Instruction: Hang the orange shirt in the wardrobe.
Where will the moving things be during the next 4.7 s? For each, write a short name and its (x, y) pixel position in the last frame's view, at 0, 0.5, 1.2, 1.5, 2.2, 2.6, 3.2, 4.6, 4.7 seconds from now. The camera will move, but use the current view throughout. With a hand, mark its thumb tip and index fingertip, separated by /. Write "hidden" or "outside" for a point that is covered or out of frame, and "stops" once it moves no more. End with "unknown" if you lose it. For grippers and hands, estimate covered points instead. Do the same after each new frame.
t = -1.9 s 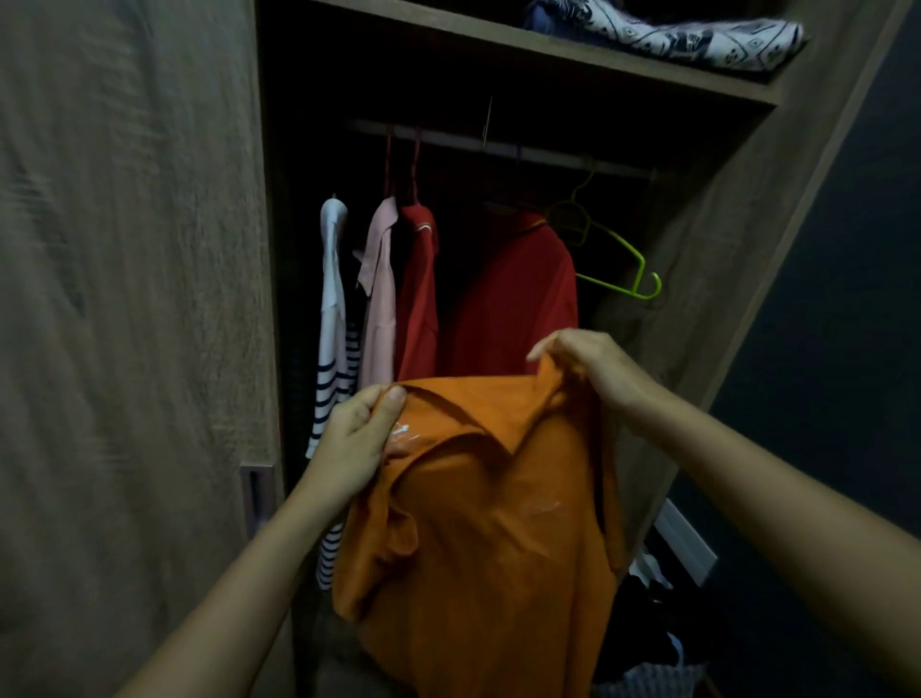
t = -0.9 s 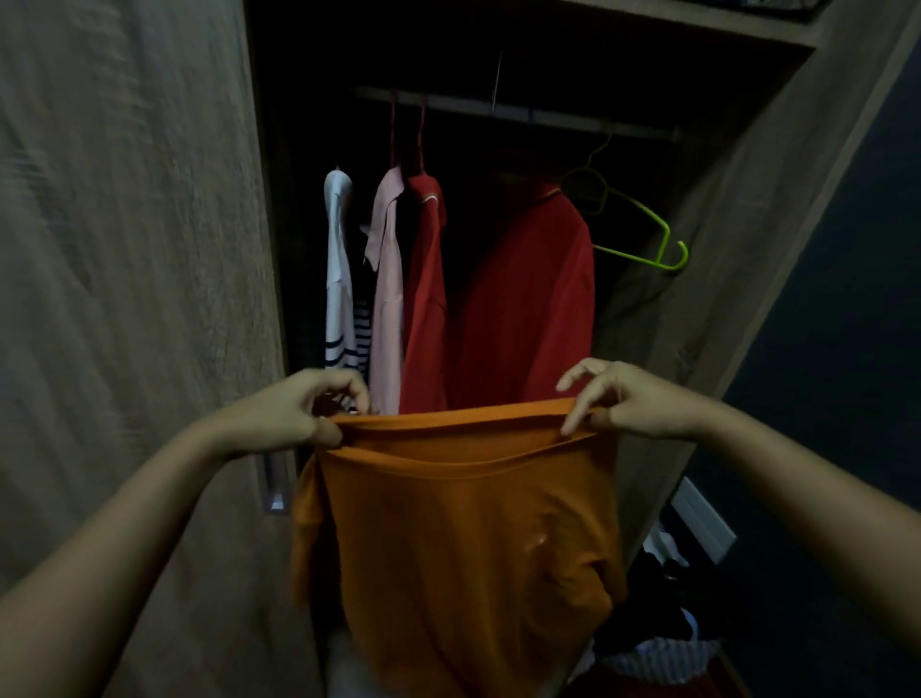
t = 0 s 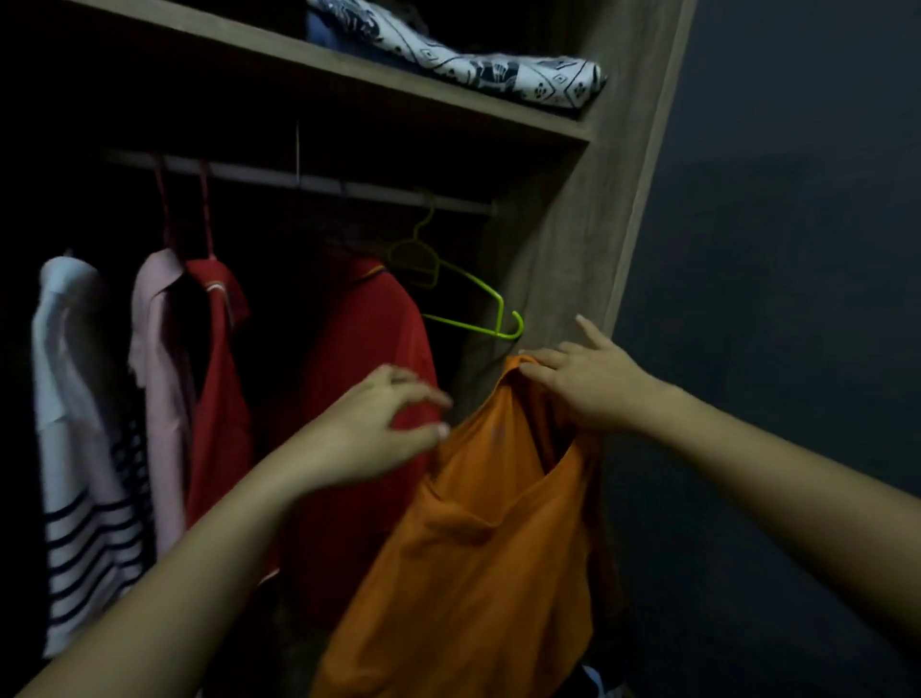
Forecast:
orange T-shirt: (482, 561) (549, 464) (549, 458) (544, 456) (531, 518) (460, 602) (460, 627) outside outside
lime green plastic hanger: (439, 288) (431, 270) (447, 262) (441, 245) (350, 346) (382, 440) (326, 398) (242, 445) (282, 445)
left hand: (454, 420)/(456, 392) (481, 259)/(453, 264) (493, 257)/(491, 251) (476, 232)/(480, 222) (262, 370)/(280, 342) (290, 457)/(319, 432) (334, 624)/(342, 611) (54, 498)/(111, 466) (86, 497)/(148, 474)
right hand: (554, 385)/(512, 352) (565, 353)/(529, 329) (566, 360)/(533, 327) (564, 354)/(533, 325) (566, 366)/(521, 320) (450, 416)/(402, 366) (402, 333)/(404, 316) (458, 436)/(431, 409) (415, 447)/(398, 453)

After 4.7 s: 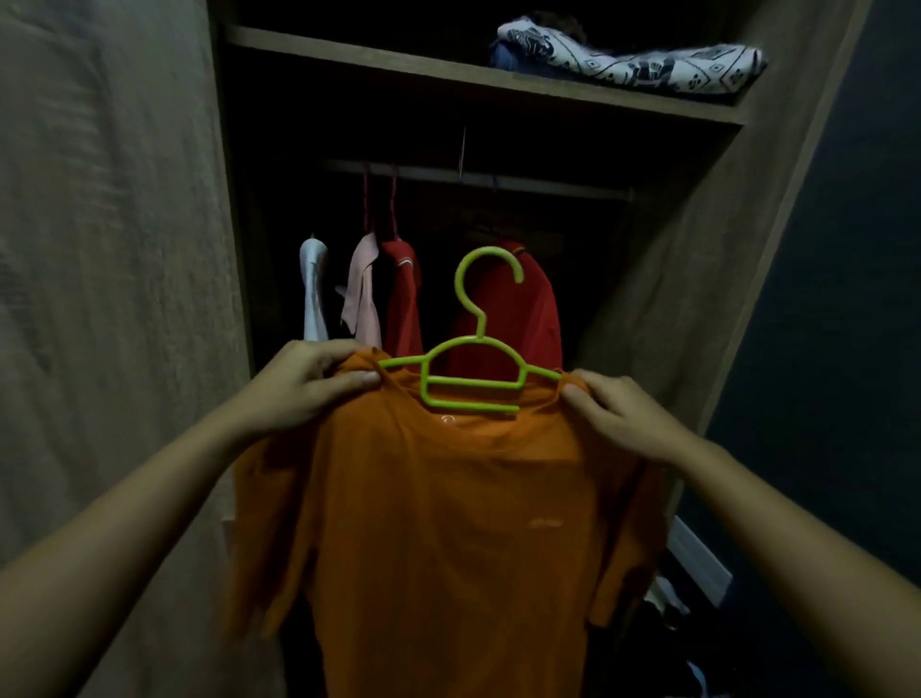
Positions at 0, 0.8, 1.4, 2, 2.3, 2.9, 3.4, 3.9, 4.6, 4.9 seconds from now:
orange T-shirt: (453, 525) (468, 517) (453, 533) (636, 474) (637, 415) (607, 366) (588, 349) (581, 330) stops
lime green plastic hanger: (472, 368) (530, 337) (541, 352) (633, 304) (626, 272) (582, 244) (555, 228) (549, 235) stops
red polo shirt with yellow collar trim: (515, 309) (515, 309) (515, 309) (515, 309) (530, 375) (489, 337) (528, 354) (503, 364) stops
red polo shirt with white collar trim: (401, 302) (401, 302) (401, 302) (401, 302) (401, 302) (401, 302) (401, 302) (452, 343) (474, 341) (422, 376)
pink collared shirt: (361, 295) (361, 295) (361, 295) (361, 295) (361, 295) (361, 295) (361, 295) (361, 295) (361, 295) (395, 291)
left hand: (375, 377)/(390, 376) (287, 363)/(304, 374) (455, 396)/(448, 402) (612, 295)/(598, 324) (557, 261)/(496, 250) (516, 275)/(483, 258) (523, 270)/(489, 254) (425, 255)/(403, 239) (452, 283)/(419, 243) (415, 246)/(393, 226)
right hand: (565, 383)/(545, 392) (625, 347)/(610, 368) (585, 344)/(583, 337) (613, 345)/(606, 338) (632, 317)/(614, 287) (592, 273)/(577, 252) (564, 250)/(557, 257) (483, 267)/(483, 236) (500, 282)/(497, 237) (473, 273)/(472, 234)

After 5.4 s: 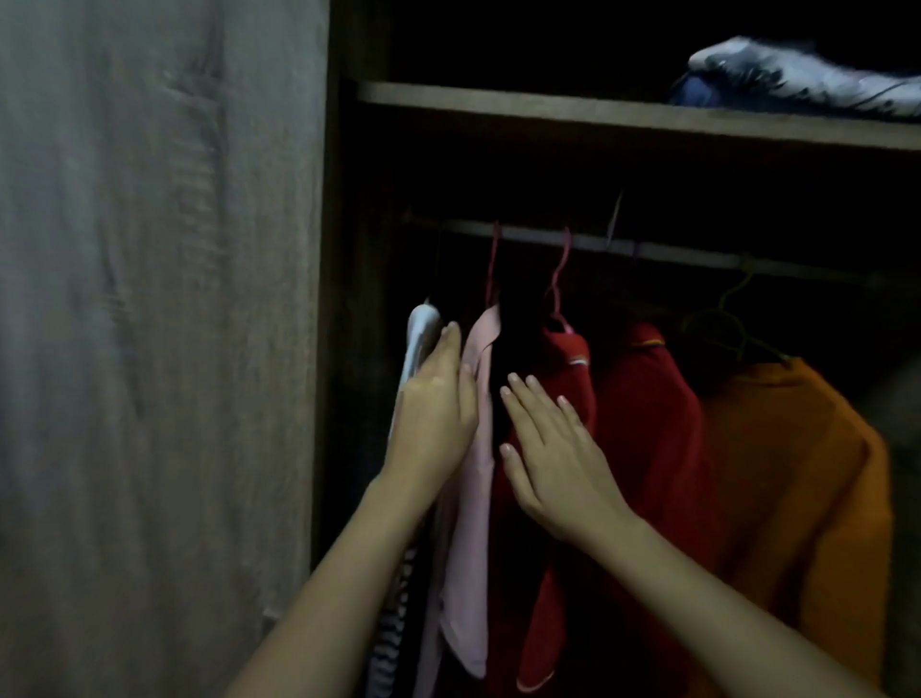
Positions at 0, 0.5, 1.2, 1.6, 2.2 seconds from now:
pink collared shirt: (472, 504) (422, 497) (422, 497) hidden hidden
wooden sliding wardrobe door: (158, 345) (117, 450) (174, 466) (380, 499) (638, 520)
left hand: (465, 361)/(450, 318) (280, 547)/(290, 495) (311, 574)/(371, 536) (536, 631)/(603, 605) outside
right hand: (508, 441)/(509, 384) outside outside outside outside

